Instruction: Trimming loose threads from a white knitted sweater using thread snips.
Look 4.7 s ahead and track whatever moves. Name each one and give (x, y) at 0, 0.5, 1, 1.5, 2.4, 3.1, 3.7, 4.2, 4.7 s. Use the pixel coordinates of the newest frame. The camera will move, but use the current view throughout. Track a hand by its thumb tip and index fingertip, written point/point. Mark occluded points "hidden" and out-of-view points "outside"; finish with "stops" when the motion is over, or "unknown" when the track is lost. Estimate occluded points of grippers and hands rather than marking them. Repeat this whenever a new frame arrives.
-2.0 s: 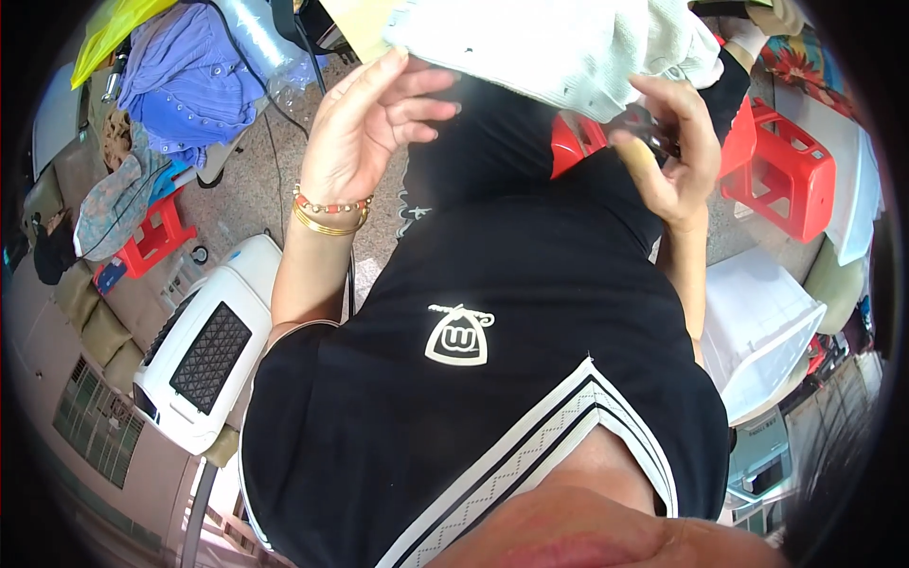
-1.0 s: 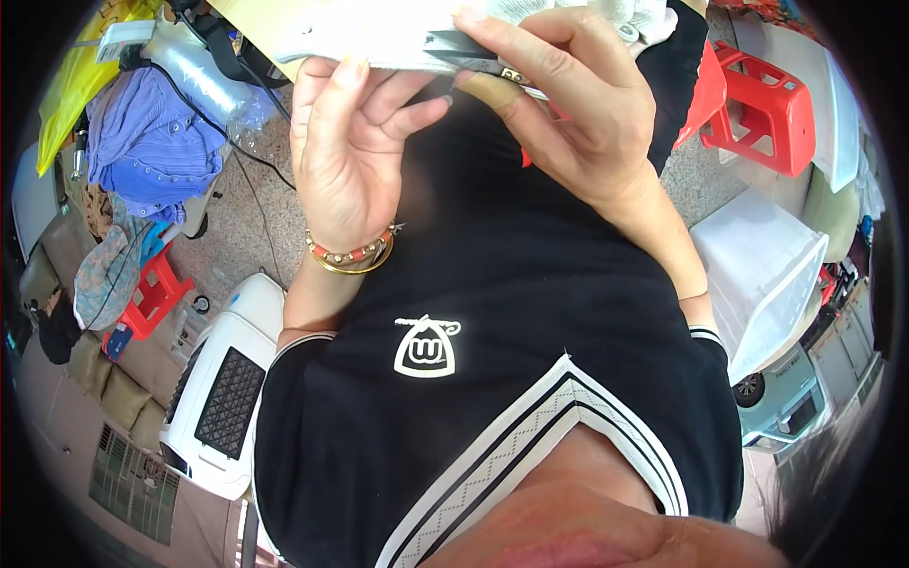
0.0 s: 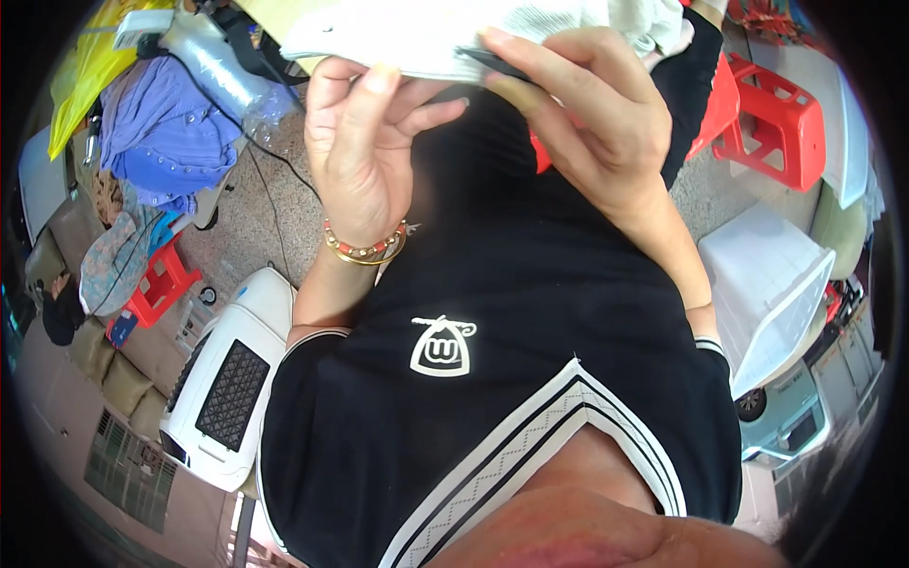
metal thread snips: (494, 62) (535, 60) (664, 70) (641, 69) (483, 5) outside outside (588, 23) (647, 56)
white knitted sweater: (440, 31) (466, 31) (500, 29) (510, 28) outside outside outside (490, 10) (476, 2)
left hand: (366, 72)/(373, 47) (327, 60)/(330, 47) outside outside outside outside outside outside (219, 2)/outside
right hand: (506, 89)/(494, 37) (513, 80)/(512, 18) (643, 65)/(656, 30) (628, 80)/(635, 42) (498, 37)/outside (492, 32)/outside (483, 22)/outside outside (633, 69)/(640, 31)

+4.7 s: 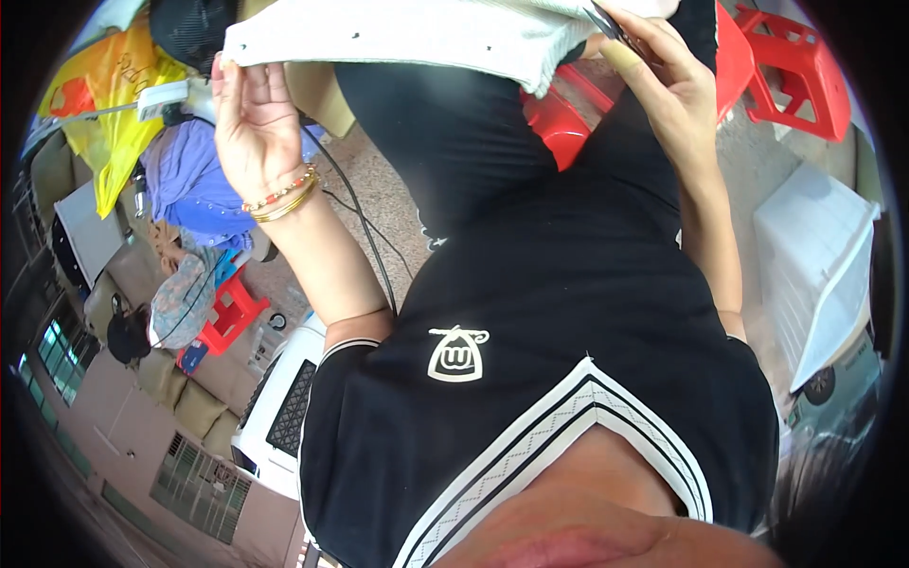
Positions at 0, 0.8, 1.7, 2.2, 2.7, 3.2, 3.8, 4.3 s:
metal thread snips: (615, 33) (389, 31) outside hidden (805, 114) (771, 106) (717, 4) hidden
white knitted sweater: (433, 31) (368, 16) outside hidden hidden hidden hidden hidden
left hand: (220, 83)/(217, 62) (226, 80)/(216, 66) (472, 32)/outside unknown
right hand: (604, 51)/(601, 9) (410, 47)/outside outside unknown

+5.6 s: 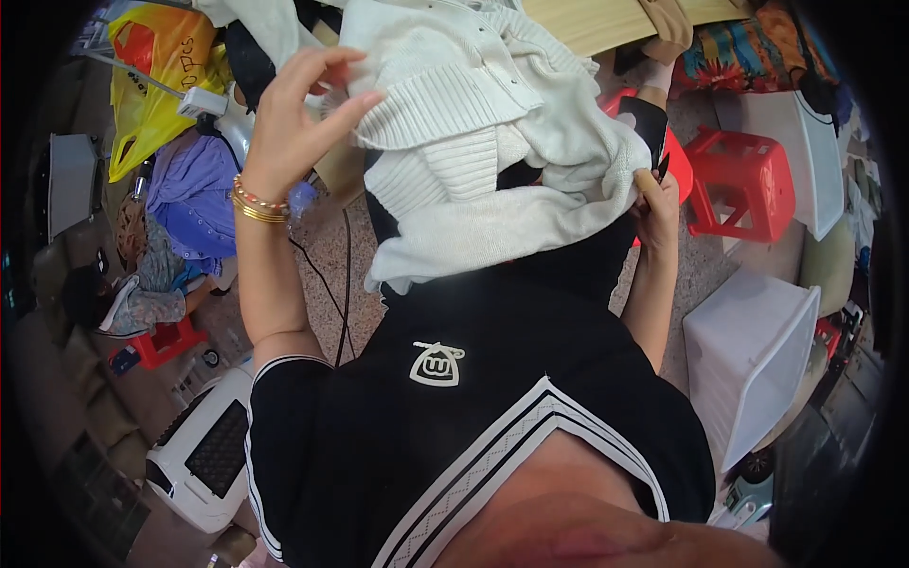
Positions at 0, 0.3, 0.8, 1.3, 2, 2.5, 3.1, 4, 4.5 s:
metal thread snips: (660, 170) (655, 176) (678, 199) (693, 217) (645, 128) (582, 171) (533, 169) (470, 148) (476, 147)
white knitted sweater with buttons: (476, 135) (491, 141) (492, 133) (575, 125) (524, 111) (459, 174) (481, 177) (455, 187) (447, 185)
left hand: (372, 103)/(363, 68) (439, 132)/(449, 104) (179, 165)/(184, 139) (460, 41)/(471, 12) (284, 17)/(312, 12) (334, 151)/(332, 124) (455, 145)/(464, 121) (419, 132)/(419, 114) (417, 139)/(432, 120)
right hand: (638, 168)/(640, 188) (626, 177)/(623, 172) (728, 275)/(714, 237) (676, 205)/(678, 189) (600, 144)/(593, 133) (550, 185)/(548, 158) (520, 179)/(521, 148) (473, 163)/(472, 129) (457, 167)/(459, 109)

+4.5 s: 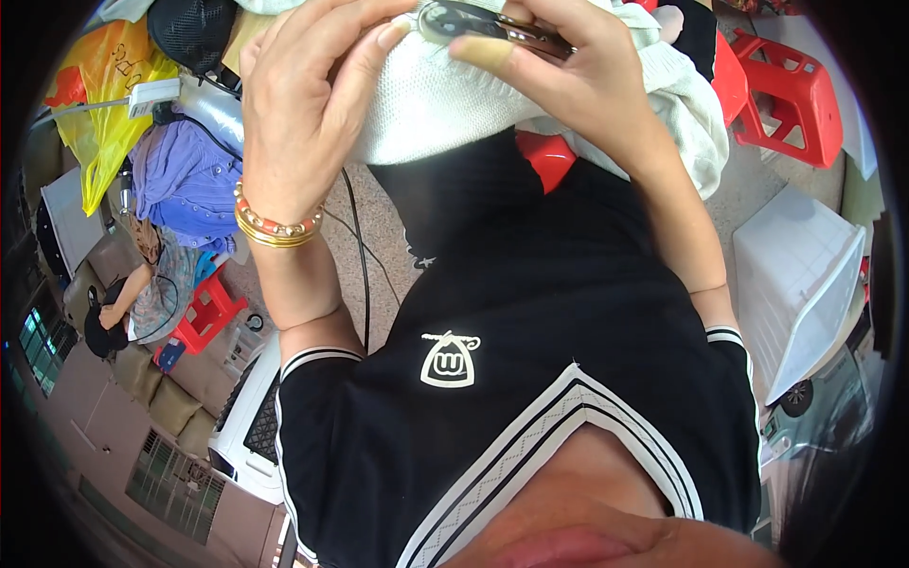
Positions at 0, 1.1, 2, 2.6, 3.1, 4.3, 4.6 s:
metal thread snips: (494, 27) (530, 28) (483, 37) (494, 50) (486, 53) (650, 8) (592, 38)
white knitted sweater with buttons: (462, 92) (509, 96) (508, 92) (507, 97) (496, 106) (496, 84) (504, 88)
left hand: (399, 32)/(416, 3) (438, 58)/(443, 38) (452, 93)/(458, 74) (450, 101)/(454, 84) (435, 59)/(414, 25) (381, 86)/(378, 43) (435, 75)/(430, 20)
right hand: (469, 59)/outside (531, 60)/(501, 3) (534, 51)/(469, 1) (542, 45)/(492, 11) (549, 54)/(506, 30) (613, 36)/(611, 3) (562, 63)/outside

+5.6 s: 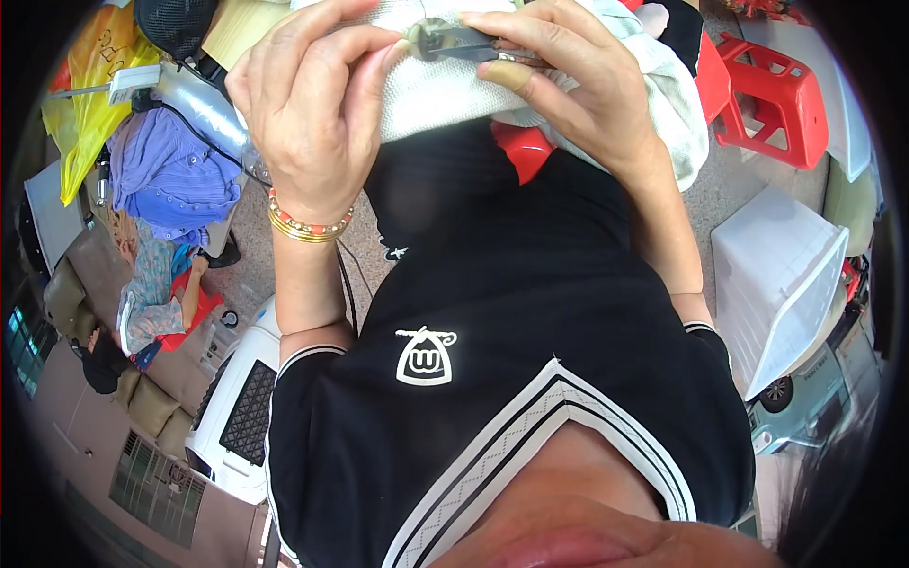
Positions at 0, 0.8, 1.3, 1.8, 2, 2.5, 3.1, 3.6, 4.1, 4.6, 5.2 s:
metal thread snips: (476, 45) (476, 47) (465, 57) (493, 43) (480, 44) (481, 63) (448, 75) (430, 84) (535, 47) (591, 59) (576, 44)
white knitted sweater with buttons: (462, 78) (459, 81) (474, 86) (462, 84) (450, 85) (450, 97) (438, 99) (438, 97) (429, 40) (429, 39) (449, 33)
black mesh bag: (175, 21) (175, 21) (175, 21) (175, 21) (175, 21) (175, 21) (175, 21) (175, 21) (175, 21) (175, 21) (119, 20)
left hand: (389, 48)/(382, 33) (388, 53)/(384, 36) (412, 59)/(409, 41) (411, 72)/(381, 38) (409, 79)/(379, 44) (404, 94)/(381, 74) (403, 102)/(386, 91) (403, 112)/(394, 101) (337, 98)/(305, 80) (170, 33)/(169, 33) outside
right hand: (494, 75)/outside (486, 75)/(461, 7) (464, 64)/(452, 26) (480, 63)/(466, 4) (485, 70)/(461, 9) (489, 91)/(465, 28) (482, 95)/(443, 38) (481, 93)/(433, 48) (515, 68)/(508, 13) (573, 77)/(581, 29) (563, 60)/(565, 20)

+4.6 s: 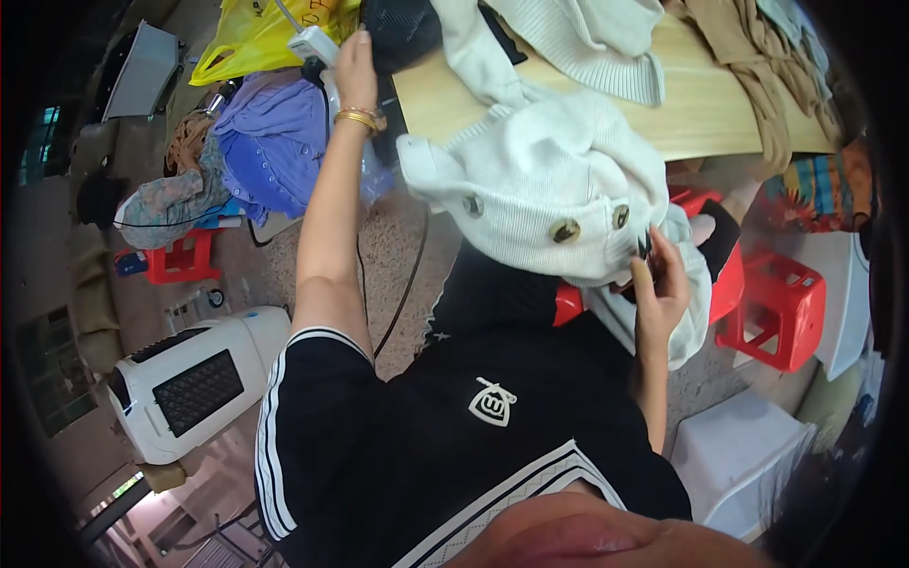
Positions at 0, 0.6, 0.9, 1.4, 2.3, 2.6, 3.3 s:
metal thread snips: (649, 256) (644, 241) (648, 238) (644, 239) (665, 253) (672, 252) (661, 228)
white knitted sweater with buttons: (554, 192) (566, 193) (564, 187) (561, 191) (573, 195) (588, 209) (558, 197)
black mesh bag: (401, 28) (451, 10) (451, 11) (463, 23) outside outside (450, 31)
left hand: (378, 34)/(371, 31) (461, 11)/(444, 4) (424, 0)/outside (402, 11)/(402, 6) outside outside outside
right hand: (632, 264)/(652, 232) (631, 249)/(645, 221) (634, 243)/(648, 215) (619, 239)/(632, 212) (652, 255)/(667, 230) (660, 253)/(676, 230) (649, 235)/(664, 209)

